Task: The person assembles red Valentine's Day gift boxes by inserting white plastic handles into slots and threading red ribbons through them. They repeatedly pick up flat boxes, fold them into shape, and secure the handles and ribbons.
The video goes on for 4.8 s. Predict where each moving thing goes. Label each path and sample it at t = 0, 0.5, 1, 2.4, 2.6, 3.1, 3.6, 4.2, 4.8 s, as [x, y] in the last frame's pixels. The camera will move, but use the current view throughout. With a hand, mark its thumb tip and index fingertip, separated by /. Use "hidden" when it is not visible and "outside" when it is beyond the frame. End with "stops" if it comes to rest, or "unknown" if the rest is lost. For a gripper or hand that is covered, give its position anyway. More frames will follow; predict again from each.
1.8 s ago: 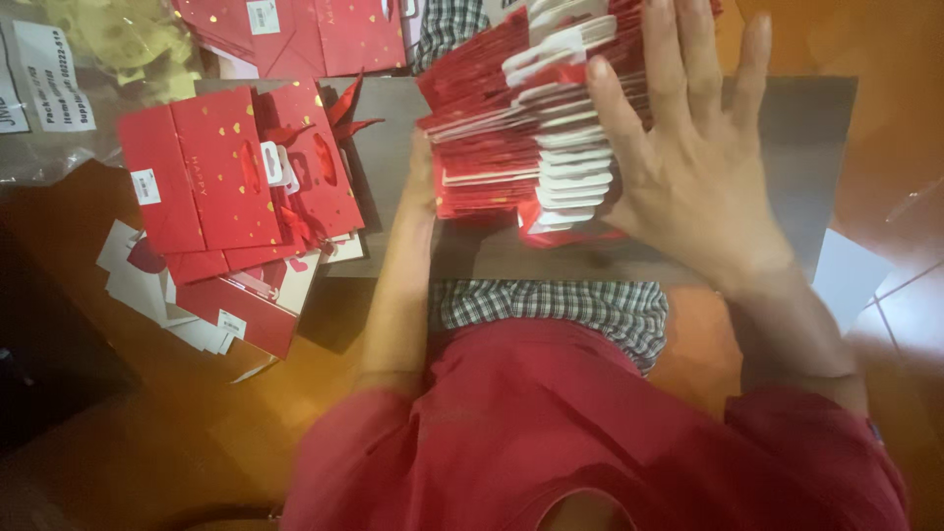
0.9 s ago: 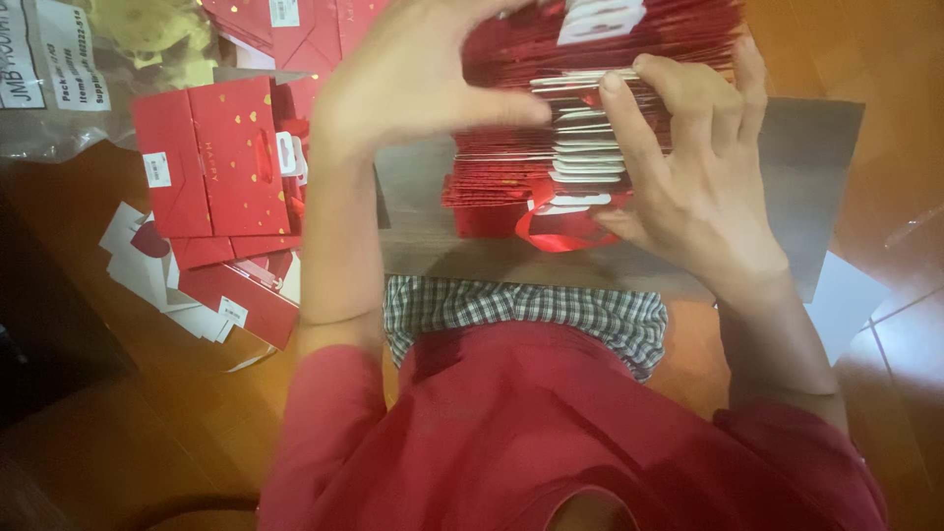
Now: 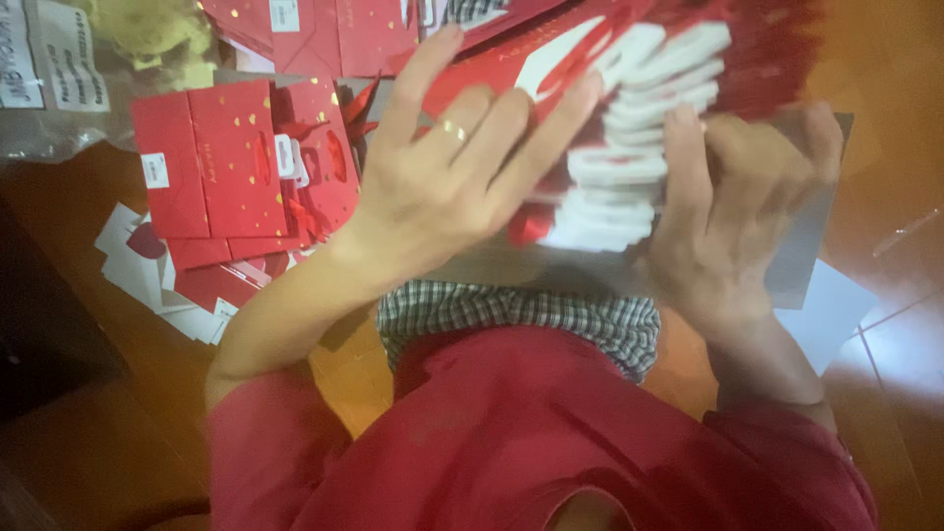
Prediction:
stack of flat red gift bags: [605, 125] [477, 200] [486, 132] [506, 116] stops
red Valentine gift bag: hidden [455, 206] [487, 131] [486, 125] [489, 123] [505, 122] [493, 117] [490, 114] [477, 111]
red ribbon handle: hidden [584, 206] [600, 156] [582, 138] [552, 126] [577, 95] [549, 93] [546, 93] [528, 95]
left hand: [503, 121]/[569, 70] [603, 85]/[672, 54] [556, 113]/[579, 37] [566, 136]/[565, 99] [503, 113]/[518, 72] [589, 170]/[577, 132] [561, 125]/[549, 126] [553, 132]/[535, 139] [545, 149]/[540, 131]
right hand: [619, 184]/[674, 112] [588, 199]/[657, 131] [581, 173]/[649, 107] [573, 162]/[585, 92] [569, 171]/[585, 95] [610, 125]/[628, 79] [586, 134]/[616, 86] [588, 138]/[592, 122] [564, 149]/[566, 133]

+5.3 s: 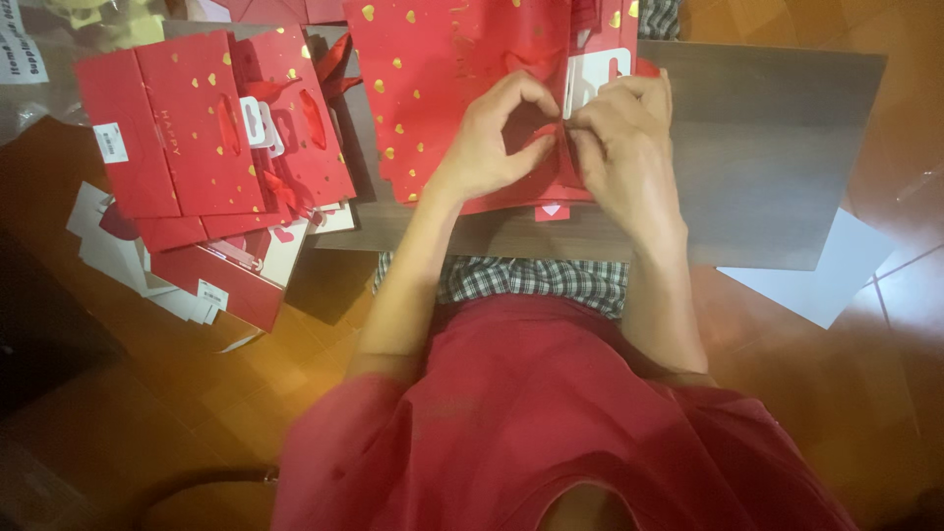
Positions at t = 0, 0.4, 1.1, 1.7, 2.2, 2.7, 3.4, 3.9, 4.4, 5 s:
red ribbon handle: [528, 68] [534, 67] [491, 93] [505, 54] [506, 51] [511, 67] [525, 64] [528, 48] hidden hidden
left hand: [548, 137]/[544, 112] [555, 133]/[552, 110] [504, 86]/[498, 37] [522, 52]/[526, 42] [502, 50]/[507, 41] [535, 69]/[532, 32] [521, 66]/[540, 36] [547, 64]/[505, 4] [517, 73]/[540, 28] [534, 79]/[535, 75]
right hand: [576, 130]/[575, 126] [580, 125]/[591, 112] [578, 113]/[574, 56] [573, 59]/[561, 24] [558, 59]/[560, 42] [567, 54]/[561, 51] [565, 56]/[560, 49] [585, 81]/[578, 62] [609, 115]/[605, 72] [552, 96]/[561, 76]

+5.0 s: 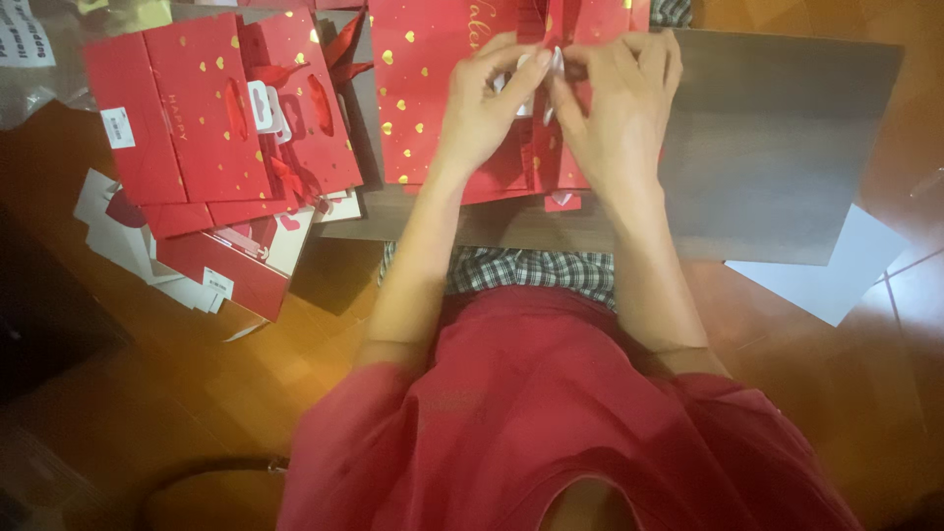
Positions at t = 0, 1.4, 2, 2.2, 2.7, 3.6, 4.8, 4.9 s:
red Valentine gift bag: [475, 86] [500, 102] [503, 109] [496, 125] [502, 118] [506, 129] [521, 139] [520, 139]
white ribbon handle: [556, 66] [723, 63] [661, 56] [638, 73] [617, 73] [587, 87] [605, 155] [625, 154]
left hand: [544, 65]/[545, 61] [498, 98]/[525, 39] [563, 99]/[590, 51] [566, 111]/[575, 75] [570, 94]/[566, 82] [550, 97]/[553, 88] [570, 169]/[572, 150] [569, 166]/[572, 144]
right hand: [562, 83]/[572, 62] [786, 56]/[782, 72] [667, 69]/[668, 24] [641, 83]/[643, 49] [645, 79]/[641, 72] [586, 86]/[590, 81] [618, 164]/[615, 155] [632, 161]/[631, 154]

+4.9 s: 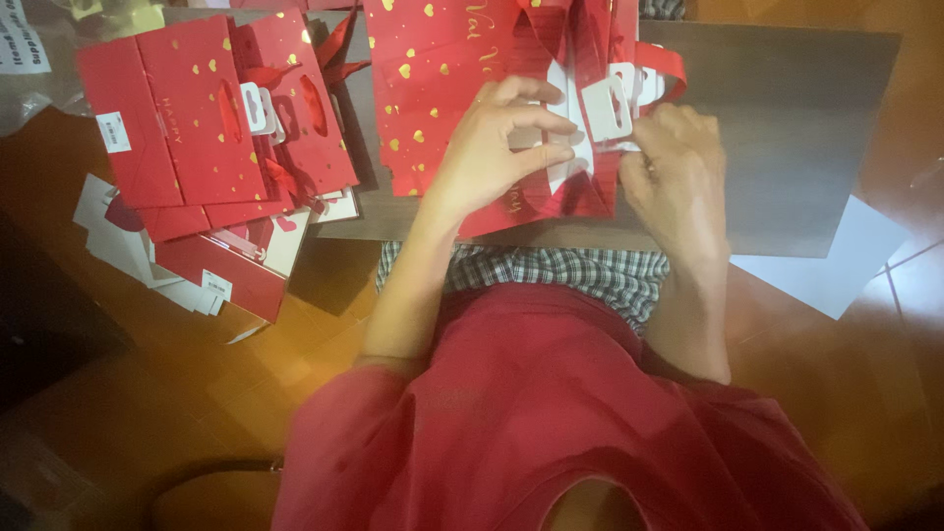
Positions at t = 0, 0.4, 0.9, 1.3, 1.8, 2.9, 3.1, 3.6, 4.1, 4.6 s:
red Valentine gift bag: [516, 133] [521, 125] [520, 123] [522, 131] [541, 137] [511, 146] [485, 156] [532, 128] [725, 122] [713, 131]
red ribbon handle: hidden hidden hidden hidden hidden hidden hidden [417, 12] [522, 106] [404, 26]
white ribbon handle: [622, 146] [605, 154] [595, 161] [590, 170] [605, 127] [679, 107] [639, 123] [454, 100] stops
left hand: [566, 159]/[569, 137] [572, 164]/[568, 153] [557, 167]/[550, 137] [554, 159]/[552, 152] [557, 109]/[561, 97] [496, 126]/[517, 78] [481, 135]/[501, 91] [517, 97]/[499, 21] [502, 74]/[500, 14] [508, 102]/[540, 57]
right hand: [630, 153]/[629, 146] [599, 164]/[592, 145] [579, 161]/[582, 150] [577, 158]/[585, 143] [599, 125]/[585, 83] [716, 55]/[703, 52] [661, 40]/[668, 6] [569, 182]/[624, 69] [811, 103]/[851, 71] [758, 92]/[785, 45]

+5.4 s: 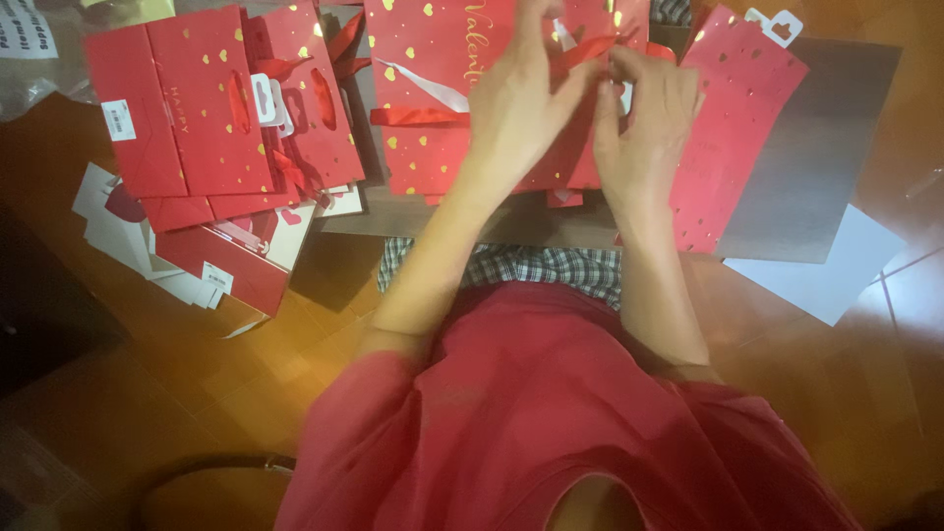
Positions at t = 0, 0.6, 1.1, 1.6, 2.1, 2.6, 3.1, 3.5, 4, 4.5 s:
red Valentine gift bag: [479, 91] [498, 93] [518, 89] [523, 94] [566, 93] [579, 93] [560, 100] [553, 107] stops
left hand: [585, 65]/[551, 4] [552, 70]/[561, 51] [569, 84]/[564, 86] [588, 77]/[581, 72] [591, 88]/[592, 82] [572, 78]/[573, 66] [565, 83]/[564, 77] [559, 92]/[555, 91] [574, 83]/[578, 72] [579, 87]/[583, 78]
right hand: [602, 91]/[609, 66] [599, 105]/[619, 57] [599, 115]/[625, 74] [638, 110]/[648, 88] [616, 115]/[641, 66] [628, 118]/[635, 78] [628, 112]/[629, 81] [610, 110]/[613, 85] [614, 107]/[617, 85] [620, 98]/[614, 84]

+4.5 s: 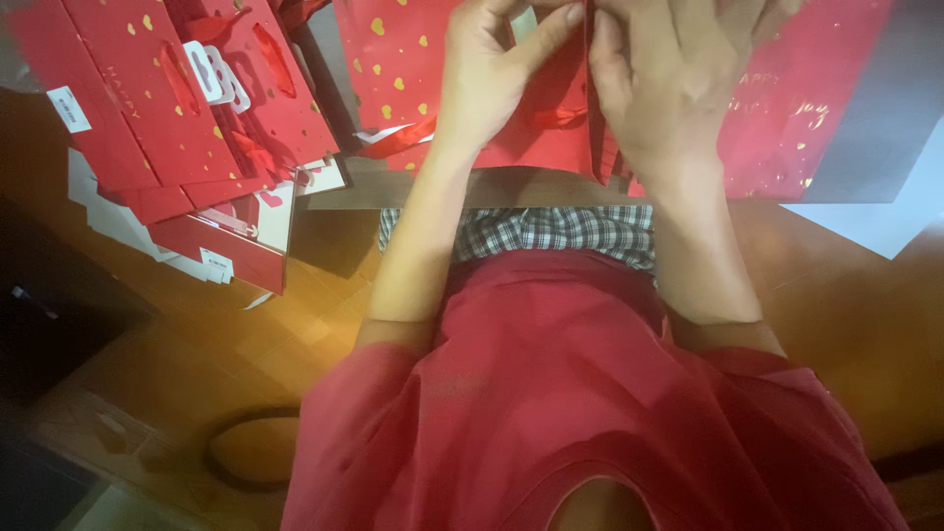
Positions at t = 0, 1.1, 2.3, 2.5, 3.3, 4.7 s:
red Valentine gift bag: [516, 74] [530, 78] [542, 78] [549, 84] [551, 87] [562, 89]
left hand: [574, 14]/outside [602, 80]/[584, 34] [604, 65]/[584, 44] [605, 54]/[595, 47] [607, 68]/[596, 54] [567, 65]/outside
right hand: [625, 29]/[614, 11] [667, 26]/[660, 14] [653, 63]/[657, 15] [647, 60]/[634, 30] [653, 78]/[641, 59] [669, 62]/outside

